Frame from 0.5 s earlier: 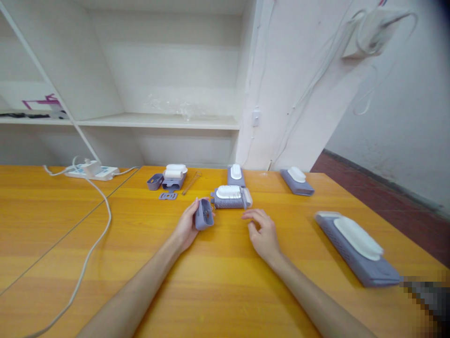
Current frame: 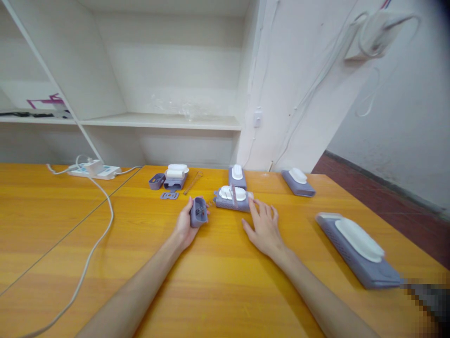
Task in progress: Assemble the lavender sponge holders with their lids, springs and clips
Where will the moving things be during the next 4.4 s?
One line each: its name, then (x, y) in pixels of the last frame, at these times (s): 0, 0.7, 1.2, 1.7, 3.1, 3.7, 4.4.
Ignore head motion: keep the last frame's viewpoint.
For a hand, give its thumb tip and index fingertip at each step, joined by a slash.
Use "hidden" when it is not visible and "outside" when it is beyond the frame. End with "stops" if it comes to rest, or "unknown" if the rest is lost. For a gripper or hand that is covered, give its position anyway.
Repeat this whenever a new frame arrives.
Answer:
lavender end cap with spring and clip: (199, 212) (186, 204) (178, 201) (181, 202) (182, 205) (196, 210) (199, 214)
lavender holder with white oval lid: (233, 199) (237, 206) (240, 206) (240, 205) (236, 209) (230, 215) (228, 217)
left hand: (194, 199)/(202, 198) (179, 192)/(188, 194) (169, 190)/(176, 192) (175, 189)/(179, 191) (182, 192)/(182, 191) (198, 196)/(199, 196) (200, 197)/(205, 200)
right hand: (247, 219)/(249, 200) (246, 220)/(250, 202) (251, 219)/(257, 194) (250, 219)/(257, 195) (251, 222)/(251, 201) (246, 228)/(244, 206) (244, 230)/(240, 210)

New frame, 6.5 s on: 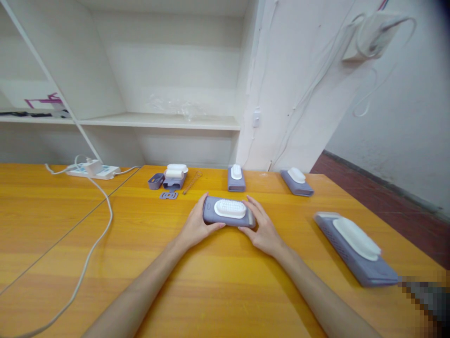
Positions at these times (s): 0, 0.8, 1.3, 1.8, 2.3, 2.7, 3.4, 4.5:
lavender end cap with spring and clip: (208, 210) (215, 233) (227, 255) (195, 252) (133, 256) (130, 258) hidden (125, 246)
lavender holder with white oval lid: (230, 212) (228, 218) (230, 226) (203, 222) (144, 226) (146, 229) (144, 220) (144, 220)
white sponge roller: (174, 173) (174, 173) (174, 173) (174, 173) (174, 173) (174, 173) hidden (216, 221)
left hand: (222, 224)/(208, 194) (219, 219)/(216, 208) (243, 250)/(241, 218) (202, 235)/(208, 218) (147, 238)/(153, 218) (162, 211)/(159, 203) (186, 170)/(170, 162) (213, 203)/(205, 197)
right hand: (243, 225)/(243, 202) (247, 216)/(248, 201) (251, 229)/(243, 201) (252, 228)/(243, 202) (251, 227)/(243, 203) (244, 221)/(241, 221) stops

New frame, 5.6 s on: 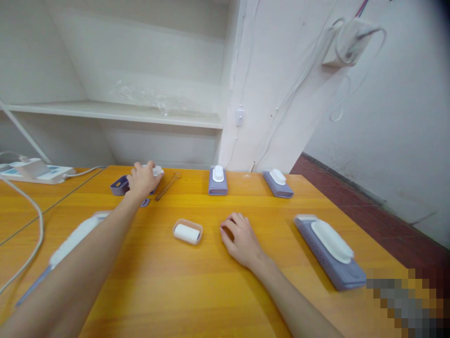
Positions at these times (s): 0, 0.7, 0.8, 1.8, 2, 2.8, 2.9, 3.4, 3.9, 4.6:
white oval lid: (156, 171) (189, 206) (192, 219) (192, 228) (192, 228) (184, 221) (191, 223) (178, 215) (171, 215) (171, 215)
lavender holder body with keyhole slots: (139, 187) (139, 187) (139, 187) (166, 176) (194, 200) (225, 228) (225, 231) (223, 228) (219, 231) (212, 230)
left hand: (162, 173)/(154, 167) (201, 208)/(190, 196) (203, 208)/(190, 198) (172, 185)/(165, 176) (199, 214)/(195, 199) (218, 244)/(214, 220) (208, 238)/(209, 218) (189, 225)/(189, 211) (184, 225)/(174, 222) (184, 231)/(183, 232)
right hand: (224, 230)/(222, 230) (224, 231)/(221, 231) (224, 231)/(221, 231) (223, 229)/(221, 230) (229, 221)/(226, 212) (232, 214)/(240, 197) (231, 214)/(240, 198) (230, 213)/(236, 201) (234, 213)/(233, 213) (222, 229)/(232, 239)

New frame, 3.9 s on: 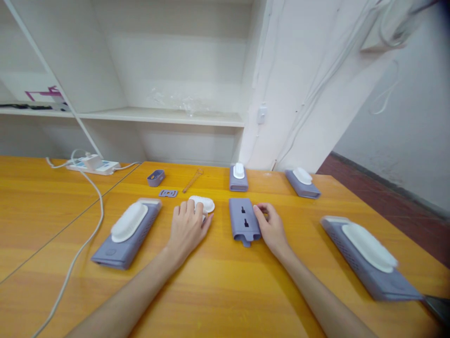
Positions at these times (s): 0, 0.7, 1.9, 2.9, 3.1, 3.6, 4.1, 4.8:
white sponge roller: hidden hidden (204, 217) (250, 210) (256, 210) (256, 216) stops
clear plastic cap: hidden hidden (201, 215) (252, 212) (257, 213) (255, 212) (255, 215) (257, 216)
lavender holder body with keyhole slots: (244, 220) (238, 217) (228, 220) (226, 219) (222, 216) (223, 219) stops
left hand: (210, 214)/(201, 211) (210, 219)/(208, 221) (211, 218)/(203, 205) (223, 228)/(225, 214) (212, 225)/(219, 212) (209, 226)/(222, 214) (216, 224)/(223, 214) (216, 224)/(223, 214)
right hand: (256, 206)/(254, 208) (245, 220)/(255, 230) (238, 231)/(234, 215) (249, 221)/(250, 208) (253, 218)/(255, 207) (254, 217)/(254, 213) (254, 216)/(254, 211) (255, 216)/(260, 212)

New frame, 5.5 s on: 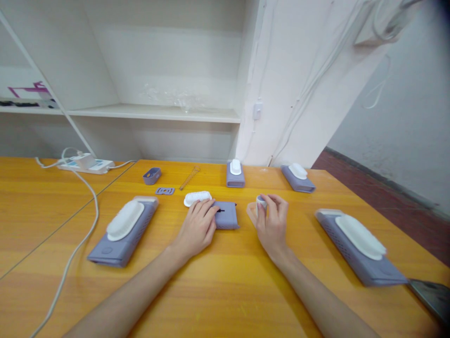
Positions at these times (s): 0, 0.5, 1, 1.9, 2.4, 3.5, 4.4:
white sponge roller: (261, 205) (249, 209) (248, 211) (245, 214) (242, 216) stops
clear plastic cap: (254, 210) (263, 210) (274, 210) stops
left hand: (213, 220)/(221, 210) (213, 219)/(221, 210) (223, 226)/(221, 209) (226, 230)/(220, 207) (227, 231)/(221, 207) (226, 228)/(217, 200) (226, 230)/(217, 201)
right hand: (261, 206)/(261, 196) (248, 212)/(248, 202) (253, 213)/(251, 199) (249, 208)/(248, 203) (243, 210)/(243, 205) (234, 228)/(238, 201) (235, 229)/(238, 203)

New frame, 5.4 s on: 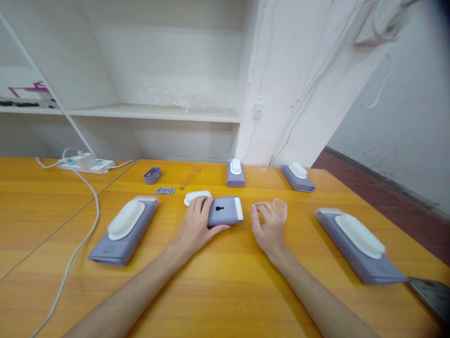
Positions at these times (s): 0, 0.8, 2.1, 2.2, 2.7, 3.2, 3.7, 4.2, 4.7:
clear plastic cap: (280, 209) (259, 203) (242, 206) (243, 206) (243, 216) (245, 213) (242, 213) (242, 212) (243, 218)
right hand: (255, 209)/(251, 211) (255, 212)/(258, 201) (247, 222)/(243, 199) (250, 218)/(248, 197) (248, 210)/(242, 206) (243, 221)/(240, 201) (237, 226)/(242, 199) (237, 228)/(247, 220) (235, 236)/(248, 229)

